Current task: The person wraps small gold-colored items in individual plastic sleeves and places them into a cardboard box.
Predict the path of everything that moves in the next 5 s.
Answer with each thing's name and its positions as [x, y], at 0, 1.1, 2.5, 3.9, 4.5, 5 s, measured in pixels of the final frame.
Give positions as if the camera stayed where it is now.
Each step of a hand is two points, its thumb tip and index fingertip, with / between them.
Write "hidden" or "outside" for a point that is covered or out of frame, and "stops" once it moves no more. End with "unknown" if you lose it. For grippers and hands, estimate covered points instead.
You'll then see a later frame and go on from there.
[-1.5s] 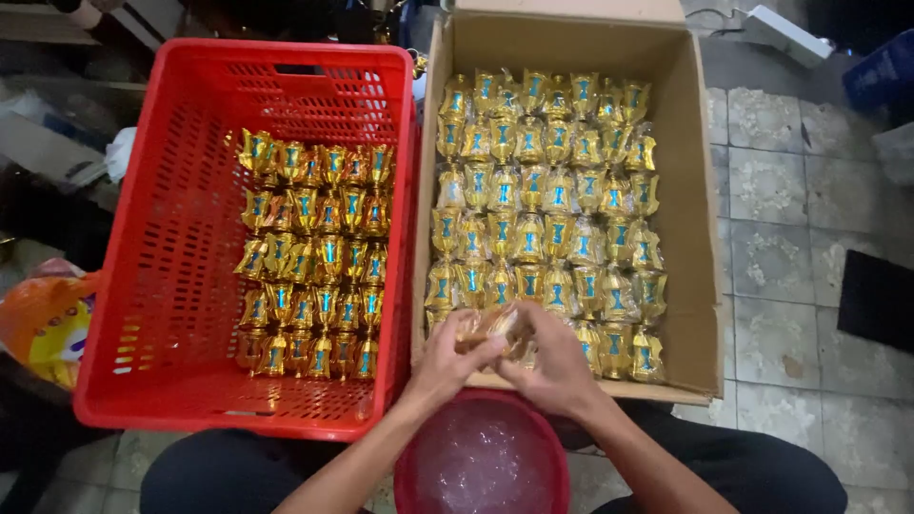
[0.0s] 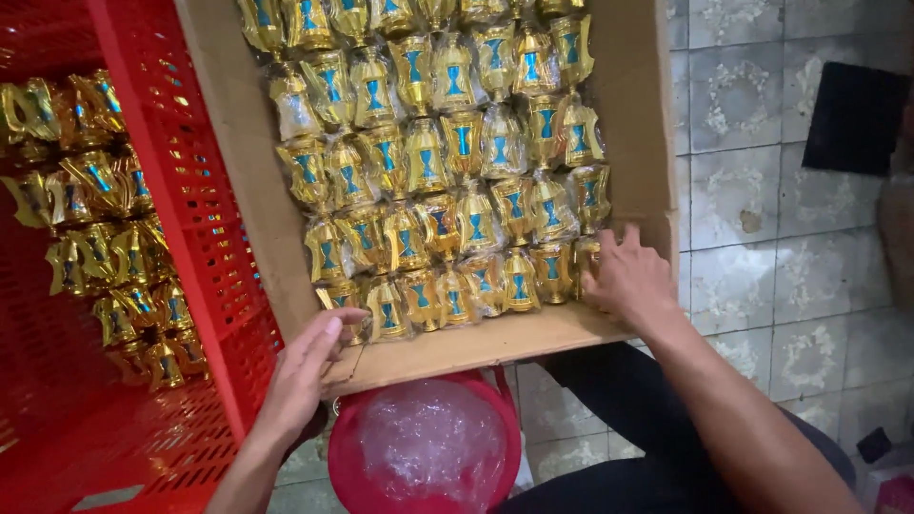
gold trophy cup in plastic wrap: [593, 263] [610, 280] stops
clear plastic sleeve: hidden hidden [377, 394] [325, 355] [326, 383] [316, 418]
left hand: [332, 328]/[364, 315] [364, 365]/[367, 337] [353, 420]/[336, 383] [209, 372]/[228, 353] [198, 352]/[207, 348] [204, 349]/[228, 338]
right hand: [593, 271]/[612, 245] [524, 323]/[524, 301] [448, 365]/[434, 357] [444, 345]/[424, 334] [441, 388]/[409, 372] [478, 477]/[399, 432]

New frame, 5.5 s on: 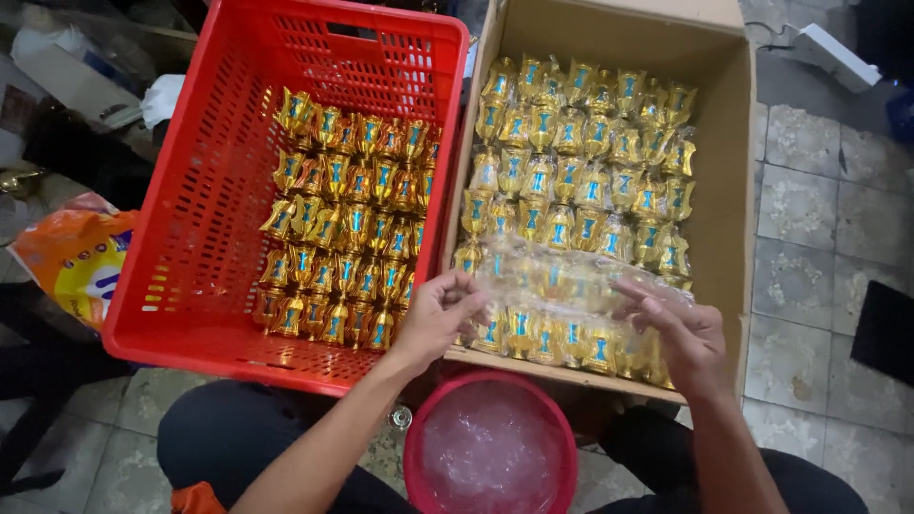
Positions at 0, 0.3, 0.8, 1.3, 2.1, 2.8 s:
clear plastic sleeve: [557, 284] [560, 287] [560, 297] [544, 347] [552, 337] [536, 330]
left hand: [488, 292]/[482, 294] [476, 293]/[471, 298] [483, 300]/[471, 281] [570, 396]/[551, 290] [549, 349]/[548, 296] [531, 372]/[532, 276]
right hand: [646, 303]/[625, 305] [674, 298]/[642, 315] [632, 306]/[630, 281] [554, 348]/[536, 339] [529, 377]/[560, 315] [573, 356]/[571, 359]

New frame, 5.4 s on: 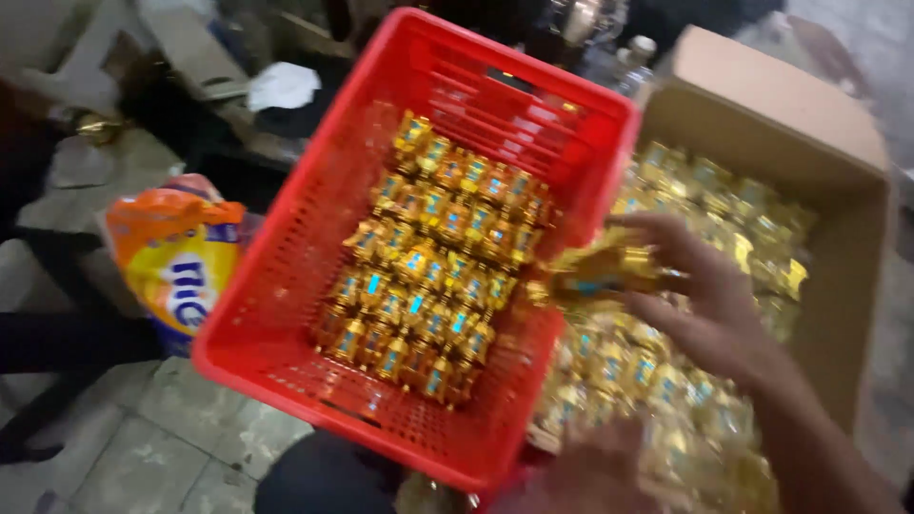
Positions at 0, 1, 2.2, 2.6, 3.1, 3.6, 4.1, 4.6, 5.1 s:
clear plastic sleeve: hidden [707, 508] outside outside outside outside outside outside [704, 466]
gold trophy cup with blue label: [603, 274] outside [710, 505] [672, 489] [700, 486] [707, 482] outside outside [710, 477]
right hand: [622, 307]/[617, 229] outside outside/[762, 474] outside [724, 472]/[726, 430] [725, 481]/[734, 475] [744, 513]/[739, 504] outside [711, 485]/[743, 492]

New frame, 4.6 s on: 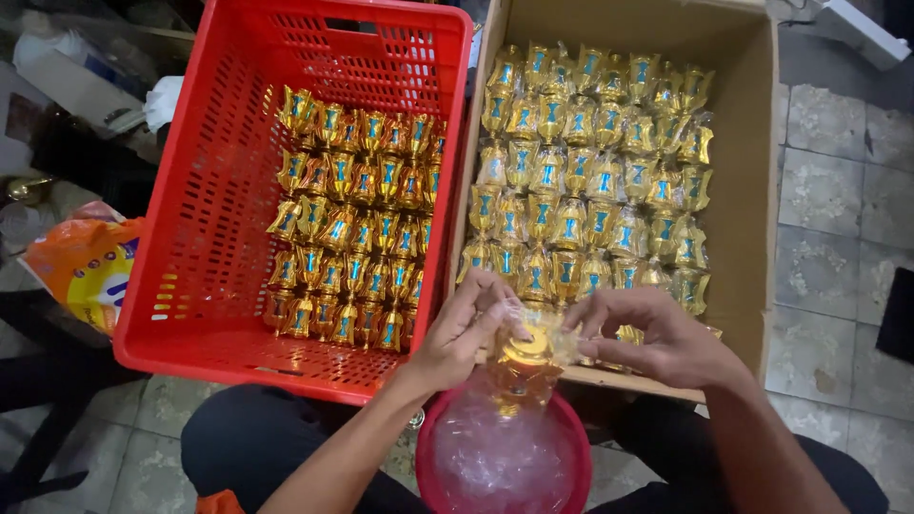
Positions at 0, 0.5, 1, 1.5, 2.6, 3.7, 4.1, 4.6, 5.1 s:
clear plastic sleeve: [526, 364] [552, 314] [529, 333] [547, 347] [539, 287] [524, 285] [536, 301] [520, 329] [524, 327]
gold trophy cup with blue label: [524, 368] [558, 322] [531, 325] [546, 350] [536, 289] [526, 315] [541, 324] [523, 338] [526, 342]
left hand: [502, 306]/[504, 304] [486, 300]/[489, 250] [546, 376]/[541, 281] [504, 322]/[531, 273] [511, 304]/[502, 287] [535, 331]/[514, 282] [523, 308]/[512, 298] [496, 318]/[494, 310] [511, 307]/[513, 306]
right hand: [582, 350]/[580, 351] [561, 329]/[585, 326] [554, 332]/[560, 319] [570, 351]/[586, 345] [562, 325]/[567, 314] [520, 344]/[517, 288] [542, 345]/[541, 308] [538, 354]/[529, 332] [534, 363]/[536, 332]

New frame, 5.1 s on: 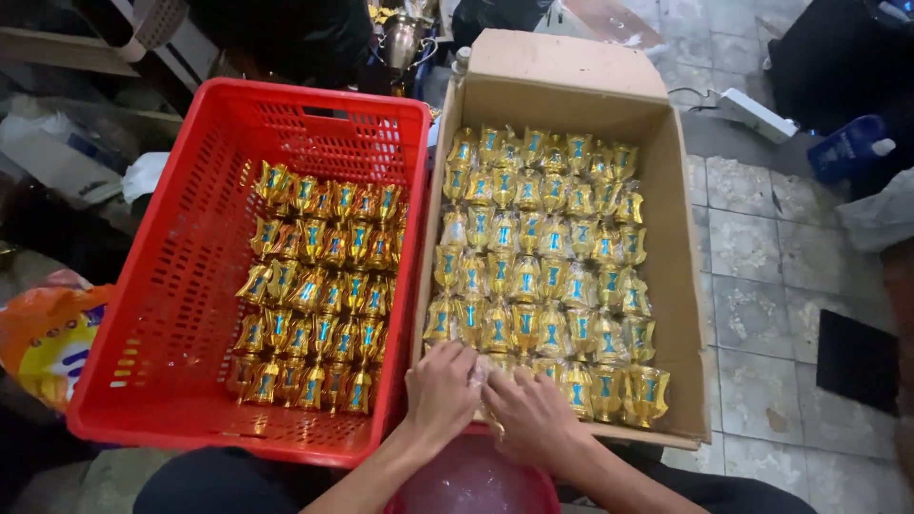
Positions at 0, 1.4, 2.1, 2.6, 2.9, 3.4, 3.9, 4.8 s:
clear plastic sleeve: [486, 383] [493, 353] [483, 348] [487, 372] [484, 374] [484, 377] [488, 374] [489, 399]
gold trophy cup with blue label: [488, 397] [483, 360] [480, 358] [486, 377] [480, 378] [481, 380] [483, 377] [486, 400]
left hand: [472, 363]/[474, 362] [495, 386]/[473, 325] [492, 365]/[472, 358] [500, 387]/[481, 373] [498, 395]/[474, 372] [497, 400]/[472, 355] [501, 403]/[472, 340] [492, 445]/[491, 352]
right hand: [497, 418]/[497, 387] [485, 383]/[492, 367] [504, 381]/[502, 361] [514, 350]/[502, 368] [516, 360]/[505, 365] [510, 382]/[507, 364] [510, 368]/[515, 366] [502, 402]/[500, 391]

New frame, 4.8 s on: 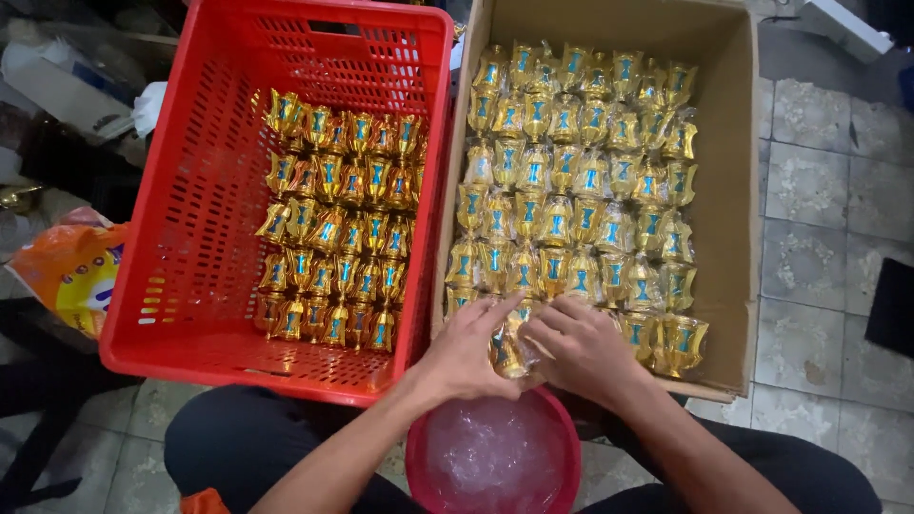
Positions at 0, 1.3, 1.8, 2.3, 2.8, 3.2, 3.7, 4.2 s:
clear plastic sleeve: [517, 343] [528, 334] [503, 308] [672, 267] [634, 320] [660, 320] [653, 326] [654, 324]
gold trophy cup with blue label: [514, 344] [524, 335] [501, 311] [674, 270] [634, 320] [660, 321] [653, 327] [653, 325]
left hand: [520, 390]/[520, 294] [545, 364]/[535, 282] [528, 338]/[505, 267] [490, 288]/[475, 247] [470, 278]/[465, 249] [456, 295]/[454, 267] [464, 295]/[458, 267] [486, 300]/[479, 274]
right hand: [531, 345]/[529, 335] [546, 305]/[548, 304] [517, 357]/[522, 300] [673, 294]/[713, 244] [649, 323]/[668, 338] [636, 332]/[665, 311] [646, 349]/[666, 347] [648, 352]/[664, 352]

